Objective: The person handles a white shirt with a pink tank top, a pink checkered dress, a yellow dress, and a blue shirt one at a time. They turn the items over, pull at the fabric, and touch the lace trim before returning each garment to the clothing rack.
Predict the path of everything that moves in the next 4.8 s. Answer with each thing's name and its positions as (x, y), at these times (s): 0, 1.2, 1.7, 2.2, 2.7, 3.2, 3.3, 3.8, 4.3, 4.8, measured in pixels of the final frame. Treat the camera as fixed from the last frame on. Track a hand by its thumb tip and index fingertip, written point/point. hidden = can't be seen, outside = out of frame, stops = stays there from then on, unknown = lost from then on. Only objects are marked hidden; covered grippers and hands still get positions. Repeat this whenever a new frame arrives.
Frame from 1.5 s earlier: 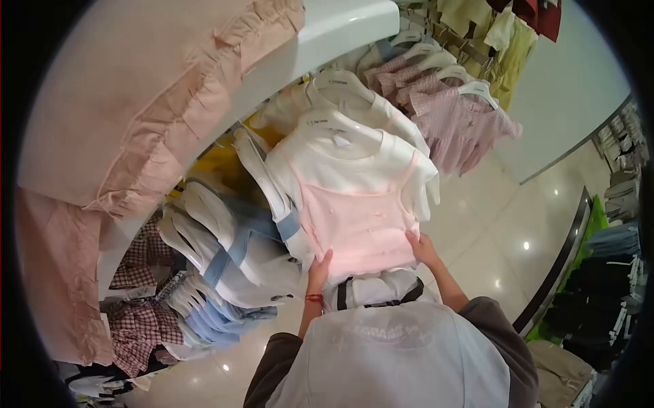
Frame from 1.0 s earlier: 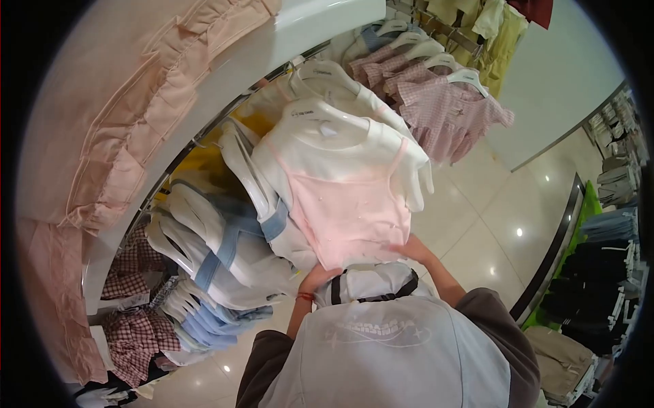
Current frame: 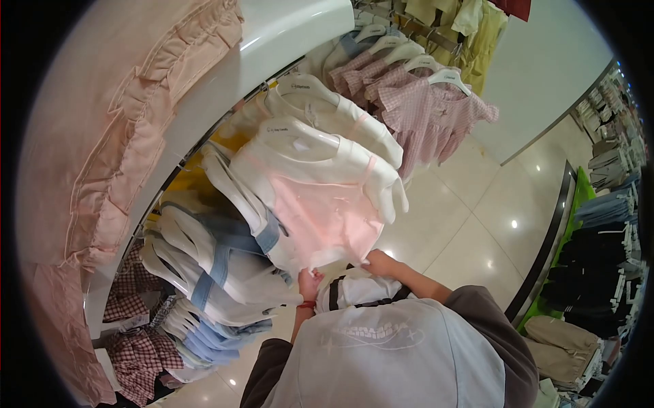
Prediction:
white shirt with pink tank top: (317, 196) (323, 177) stops
pink checkered dress with lace trim: (433, 119) (433, 119) (442, 117) (455, 136) (458, 130) (446, 143) (447, 141) (448, 148) (430, 152) (456, 137)
left hand: (305, 263)/(314, 267) (408, 211)/(401, 201) (415, 143)/(406, 136) (400, 159)/(397, 170) (432, 172)/(422, 168) (418, 185)/(410, 180) (433, 192)/(423, 186) (389, 198)/(379, 198) (402, 223)/(394, 221) (364, 191)/(360, 188)
right hand: (361, 267)/(360, 257) (467, 137)/(474, 133) (457, 145)/(453, 141) (482, 143)/(479, 140) (483, 155)/(485, 152) (477, 179)/(470, 175) (478, 175)/(472, 174) (495, 162)/(495, 165) (479, 205)/(475, 204) (512, 155)/(506, 154)

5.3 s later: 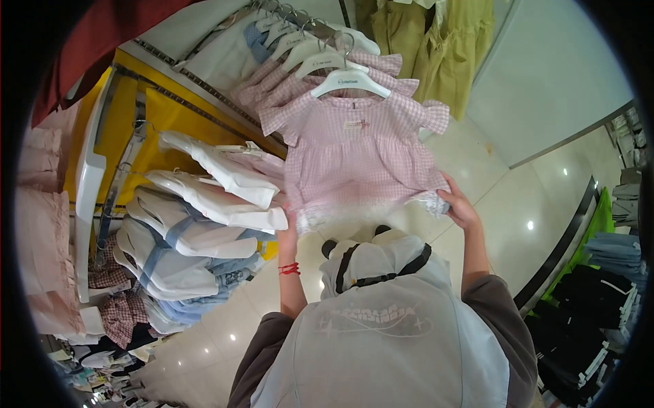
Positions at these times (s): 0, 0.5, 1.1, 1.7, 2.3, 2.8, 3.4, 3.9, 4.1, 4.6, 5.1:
pink checkered dress with lace trim: (358, 158) (359, 151) (358, 147) (363, 150) (362, 143) (352, 141) (348, 131) (354, 123) (352, 124) stops
yellow overall dress with cream blouse: (454, 39) (454, 39) (454, 39) (454, 39) (454, 39) (454, 39) (454, 39) (454, 39) (454, 39) (454, 39) (447, 10)
left hand: (291, 213)/(288, 205) (365, 215)/(368, 215) (378, 213)/(370, 213) (398, 249)/(404, 235) (357, 186)/(356, 190) (317, 169)/(322, 169) (299, 155)/(280, 147) (320, 110)/(305, 111) (314, 117)/(299, 117) (377, 127)/(375, 114) (487, 87)/(486, 78)
right hand: (439, 189)/(437, 174) (399, 195)/(388, 178) (408, 188)/(399, 185) (397, 202)/(391, 199) (405, 220)/(407, 222) (419, 214)/(426, 217) (407, 206)/(411, 207) (398, 122)/(401, 113) (400, 122)/(406, 110) (432, 77)/(437, 75) (446, 55)/(445, 54)

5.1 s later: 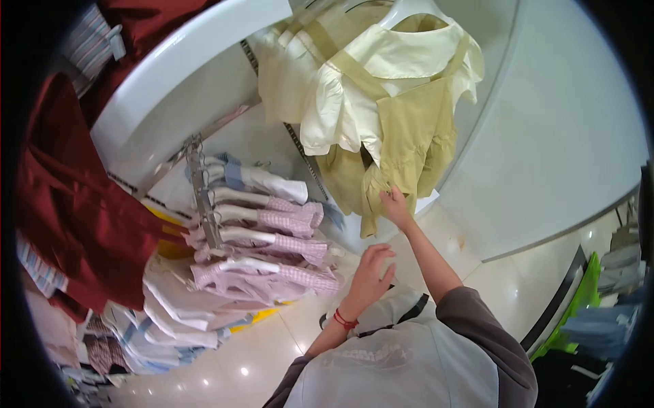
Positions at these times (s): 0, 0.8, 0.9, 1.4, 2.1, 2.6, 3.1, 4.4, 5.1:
yellow overall dress with cream blouse: (404, 117) (398, 139) (395, 140) (392, 137) (395, 135) (398, 136) (394, 145) (380, 141) (371, 147)
left hand: (392, 265)/(393, 253) (394, 247)/(392, 243) (394, 249)/(392, 245) (389, 253)/(394, 249) (376, 242)/(376, 238) (388, 252)/(390, 245) (397, 254)/(400, 242) (393, 268)/(381, 261) (353, 253)/(346, 256)
right hand: (379, 194)/(381, 190) (400, 258)/(405, 250) (401, 260)/(407, 252) (408, 257)/(415, 249) (420, 230)/(430, 228) (406, 244)/(411, 243) (395, 266)/(401, 264) (390, 270)/(385, 262) (407, 222)/(407, 212)

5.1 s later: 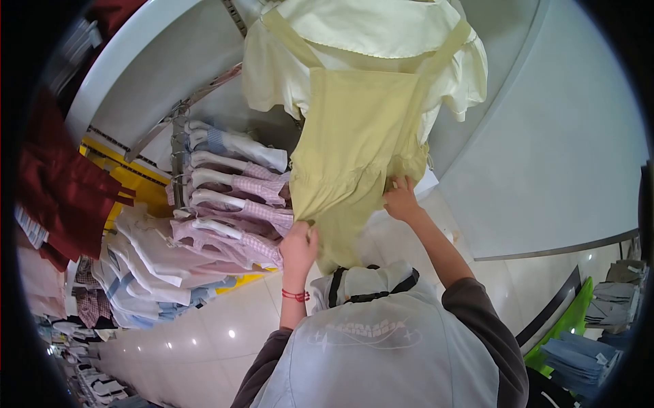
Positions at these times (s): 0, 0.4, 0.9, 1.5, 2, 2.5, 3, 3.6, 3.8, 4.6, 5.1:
yellow overall dress with cream blouse: (360, 122) (357, 127) (364, 117) (398, 116) (396, 108) (389, 106) (395, 110) (398, 124) (395, 121) (386, 115) (387, 114)
left hand: (316, 230)/(310, 232) (296, 213)/(287, 220) (305, 216)/(298, 209) (433, 258)/(438, 241) (423, 258)/(424, 249) (411, 250)/(410, 247) (410, 247)/(406, 245) (398, 249)/(399, 248) (398, 249)/(399, 248) (398, 254)/(396, 257) (401, 263)/(397, 266)
right hand: (387, 206)/(389, 196) (409, 203)/(413, 197) (421, 180)/(422, 186) (427, 247)/(424, 245) (426, 248)/(422, 255) (418, 239)/(420, 246) (418, 237)/(419, 248) (406, 241)/(408, 250) (407, 240)/(410, 249) (401, 242)/(398, 252) (423, 214)/(418, 227)

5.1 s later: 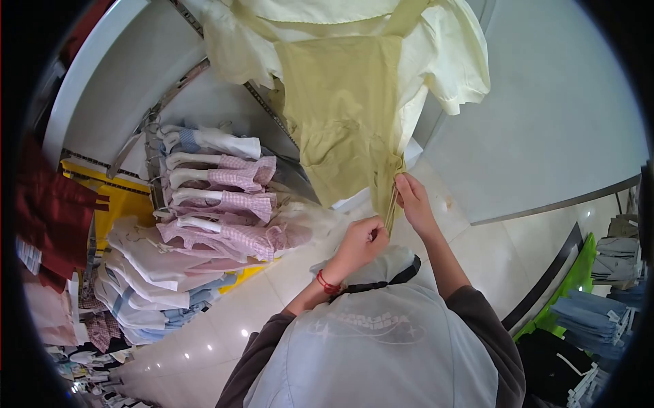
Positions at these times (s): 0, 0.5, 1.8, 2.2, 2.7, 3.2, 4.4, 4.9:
yellow overall dress with cream blouse: (345, 82) (345, 82) (395, 82) (396, 86) (395, 86) (355, 75) (351, 76) (363, 87)
left hand: (384, 231)/(380, 235) (398, 232)/(391, 233) (340, 135)/(306, 116) (348, 136)/(337, 123) (307, 128)/(304, 132) (291, 135)/(284, 130) (399, 229)/(395, 228) (377, 202)/(373, 186)
right hand: (399, 177)/(396, 191) (395, 207)/(399, 217) (474, 167)/(463, 163) (475, 167)/(464, 167) (503, 143)/(511, 161) (437, 169)/(434, 166) (397, 179)/(406, 169) (410, 187)/(408, 179)

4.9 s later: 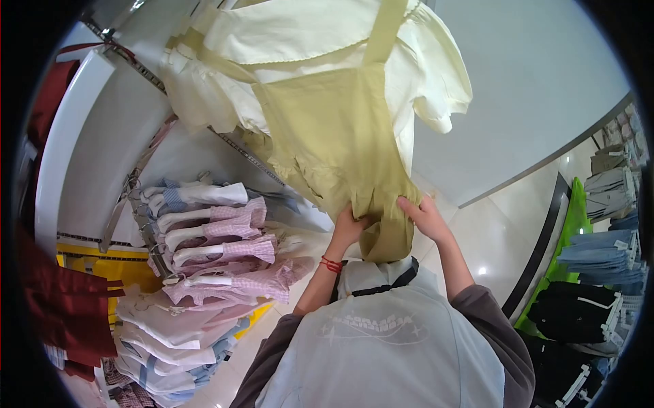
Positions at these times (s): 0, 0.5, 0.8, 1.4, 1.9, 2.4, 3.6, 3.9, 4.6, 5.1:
yellow overall dress with cream blouse: (332, 112) (336, 107) (327, 109) (326, 115) (336, 113) (339, 108) (326, 117) (315, 114) (310, 128) (303, 120)
left hand: (371, 216)/(363, 203) (366, 230)/(362, 214) (367, 239)/(362, 220) (370, 245)/(356, 215) (377, 246)/(367, 216) (381, 239)/(378, 215) (388, 250)/(385, 242) (340, 242)/(323, 231) (321, 301)/(319, 299) (309, 354)/(308, 351)
right hand: (401, 197)/(396, 190) (392, 219)/(395, 211) (374, 232)/(373, 224) (376, 240)/(375, 234) (391, 227)/(391, 225) (394, 239)/(393, 229) (376, 223)/(372, 217) (370, 227)/(362, 228) (332, 264)/(334, 250) (283, 279)/(288, 269)

